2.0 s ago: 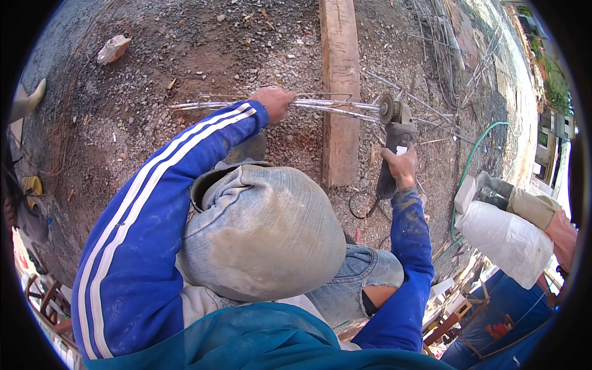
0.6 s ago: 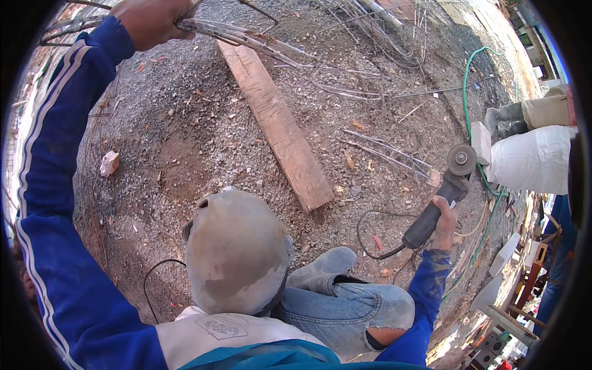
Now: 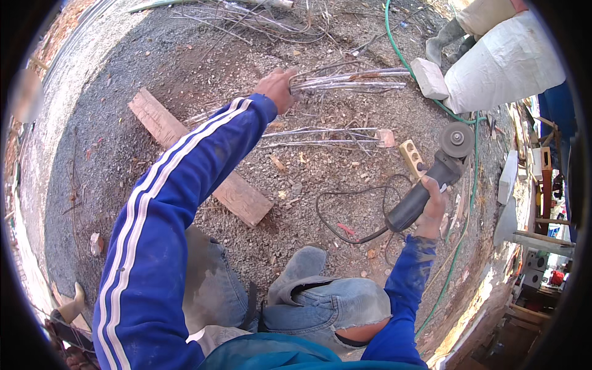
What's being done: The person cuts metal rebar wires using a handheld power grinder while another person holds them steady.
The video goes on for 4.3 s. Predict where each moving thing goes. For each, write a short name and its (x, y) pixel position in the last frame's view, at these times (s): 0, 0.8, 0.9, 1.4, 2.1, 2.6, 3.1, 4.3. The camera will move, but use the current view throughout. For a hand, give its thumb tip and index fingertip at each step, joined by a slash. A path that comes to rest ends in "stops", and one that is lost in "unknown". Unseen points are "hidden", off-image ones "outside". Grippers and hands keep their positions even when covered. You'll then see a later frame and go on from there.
angle grinder: (433, 180) (368, 160) (358, 154) (367, 148) (331, 119) (349, 144) (308, 152) (388, 202)
bundle of short metal rods: (310, 86) (325, 139) stops
left hand: (296, 96)/(293, 76) (362, 233)/(363, 202) (360, 221)/(355, 201) (170, 164)/(158, 150) (104, 256)/(94, 259) (96, 250)/(87, 251) (250, 215)/(253, 184) (225, 44)/(218, 49)
right hand: (428, 178)/(427, 176) (366, 156)/(361, 160) (352, 155)/(353, 156) (362, 142)/(360, 147) (299, 127)/(307, 135) (339, 132)/(341, 143) (301, 149)/(304, 155) (384, 199)/(379, 204)

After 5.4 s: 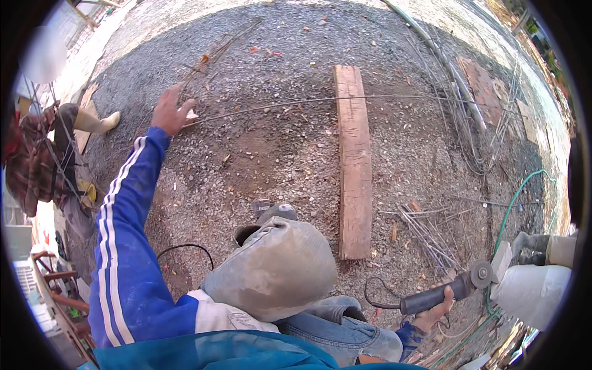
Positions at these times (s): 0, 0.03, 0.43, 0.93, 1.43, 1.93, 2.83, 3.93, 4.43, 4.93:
angle grinder: (449, 292) (448, 292) (450, 293) (445, 291) (448, 295) (450, 297) (449, 309) (449, 311) (449, 314) (451, 298)
long rusty rebar rod: (301, 102) (284, 105) (304, 120) (280, 92) (287, 87) (318, 109) (294, 178) (329, 137) (297, 158) (253, 130)
left hand: (169, 98)/(159, 82) (191, 98)/(181, 80) (331, 120)/(318, 114) (309, 92)/(295, 96) (304, 91)/(288, 93) (307, 118)/(290, 119) (295, 200)/(279, 195) (159, 192)/(154, 180) (307, 152)/(296, 158) (274, 132)/(260, 134)
right hand: (451, 288)/(442, 286) (450, 286)/(442, 285) (449, 269)/(441, 270) (446, 264)/(439, 265) (448, 270)/(442, 269) (449, 293)/(443, 290) (452, 307)/(446, 300) (451, 308)/(448, 300) (449, 297)/(441, 293) (447, 282)/(440, 279)

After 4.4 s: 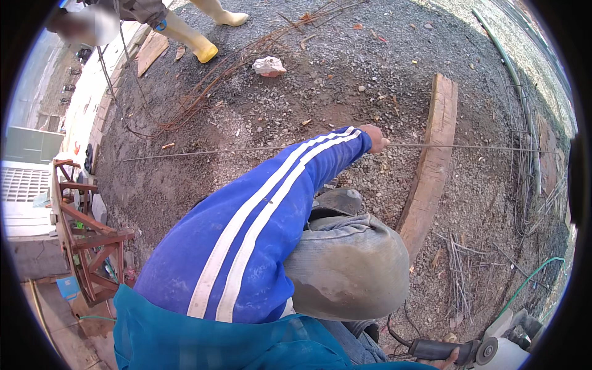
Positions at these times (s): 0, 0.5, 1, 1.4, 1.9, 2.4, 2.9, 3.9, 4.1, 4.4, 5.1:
angle grinder: (453, 351) (462, 336) (461, 342) (456, 349) (458, 341) (481, 310) (466, 240) (448, 237) (448, 241) (447, 238) (447, 236)
long rusty rebar rod: (370, 143) (341, 100) (349, 116) (367, 101) (369, 158) (390, 176) (376, 171) (367, 172) (371, 172) (367, 171) (360, 171)
left hand: (386, 142)/(371, 144) (369, 108)/(350, 105) (358, 120)/(339, 117) (352, 106)/(333, 104) (227, 127)/(220, 123) (343, 165)/(344, 151) (350, 167)/(342, 160) (355, 168)/(335, 165) (356, 166)/(338, 163) (348, 166)/(330, 163) (353, 169)/(340, 165)
right hand: (461, 334)/(454, 328) (467, 318)/(460, 314) (468, 328)/(462, 322) (462, 342)/(457, 334) (460, 338)/(457, 331) (483, 305)/(478, 304) (457, 239)/(463, 238) (438, 240)/(446, 238) (438, 242)/(446, 241) (437, 241)/(444, 240) (437, 239)/(446, 235)

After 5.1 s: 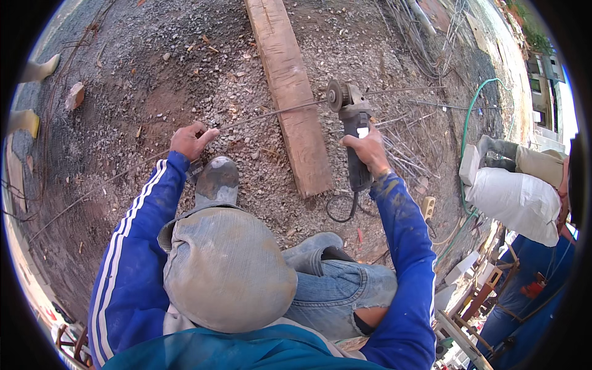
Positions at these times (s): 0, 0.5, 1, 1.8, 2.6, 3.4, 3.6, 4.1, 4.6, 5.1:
angle grinder: (355, 131) (358, 130) (358, 126) (359, 131) (360, 130) (357, 133) (368, 149) (429, 183) (416, 180) (361, 136)
long rusty rebar rod: (227, 127) (226, 125) (224, 127) (221, 128) (222, 128) (209, 135) (181, 146) (239, 116) (241, 121) (235, 123)
left hand: (216, 132)/(204, 136) (219, 130)/(206, 135) (220, 130)/(208, 136) (221, 130)/(209, 135) (222, 129)/(209, 134) (222, 131)/(210, 134) (217, 133)/(206, 129) (273, 116)/(267, 112) (244, 117)/(236, 97) (233, 127)/(227, 128)
right hand: (345, 141)/(354, 131) (349, 140)/(360, 128) (347, 137)/(357, 127) (348, 140)/(359, 130) (349, 140)/(361, 129) (352, 143)/(361, 135) (361, 153)/(367, 148) (425, 177)/(422, 177) (408, 178)/(410, 176) (350, 143)/(359, 133)

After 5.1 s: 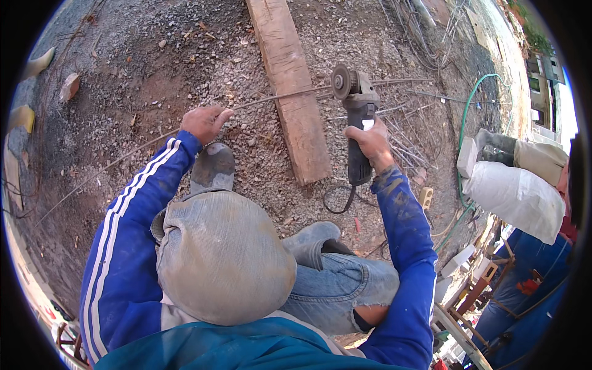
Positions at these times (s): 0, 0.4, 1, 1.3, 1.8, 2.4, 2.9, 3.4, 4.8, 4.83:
angle grinder: (359, 123) (352, 120) (352, 120) (352, 119) (353, 119) (353, 120) (352, 120) (355, 122) (431, 183) (431, 185)
long rusty rebar rod: (231, 109) (227, 111) (223, 111) (222, 113) (221, 114) (220, 115) (219, 116) (217, 116) (289, 80) (292, 83)
left hand: (229, 113)/(223, 115) (232, 114)/(225, 117) (234, 113)/(226, 116) (235, 112)/(228, 114) (235, 113)/(229, 114) (237, 114)/(229, 115) (236, 114)/(228, 116) (237, 113)/(229, 115) (335, 81)/(337, 51) (344, 82)/(345, 53)
right hand: (348, 130)/(357, 121) (341, 129)/(355, 118) (342, 128)/(354, 119) (341, 129)/(353, 119) (343, 129)/(357, 118) (342, 128)/(356, 117) (341, 128)/(357, 118) (343, 130)/(357, 120) (428, 178)/(425, 178) (428, 178)/(425, 178)

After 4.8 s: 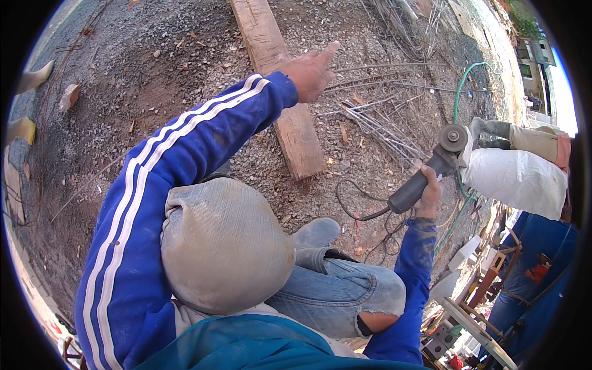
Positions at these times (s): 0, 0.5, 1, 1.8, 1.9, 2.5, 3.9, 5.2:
angle grinder: (429, 173) (387, 139) (350, 119) (345, 128) (346, 127) (346, 127) (344, 126) (392, 165)
long rusty rebar rod: (282, 80) (223, 105) (228, 119) (227, 118) (228, 118) (224, 120) (220, 121) (202, 128)
left hand: (331, 76)/(330, 48) (216, 113)/(214, 105) (230, 122)/(227, 122) (231, 121)/(228, 121) (231, 121)/(228, 120) (232, 120)/(230, 118) (233, 120)/(231, 119) (131, 161)/(127, 158)
right hand: (425, 166)/(422, 167) (376, 142)/(380, 138) (339, 127)/(350, 120) (336, 135)/(349, 125) (335, 135)/(349, 124) (334, 134)/(347, 125) (335, 133)/(347, 124) (389, 161)/(388, 164)

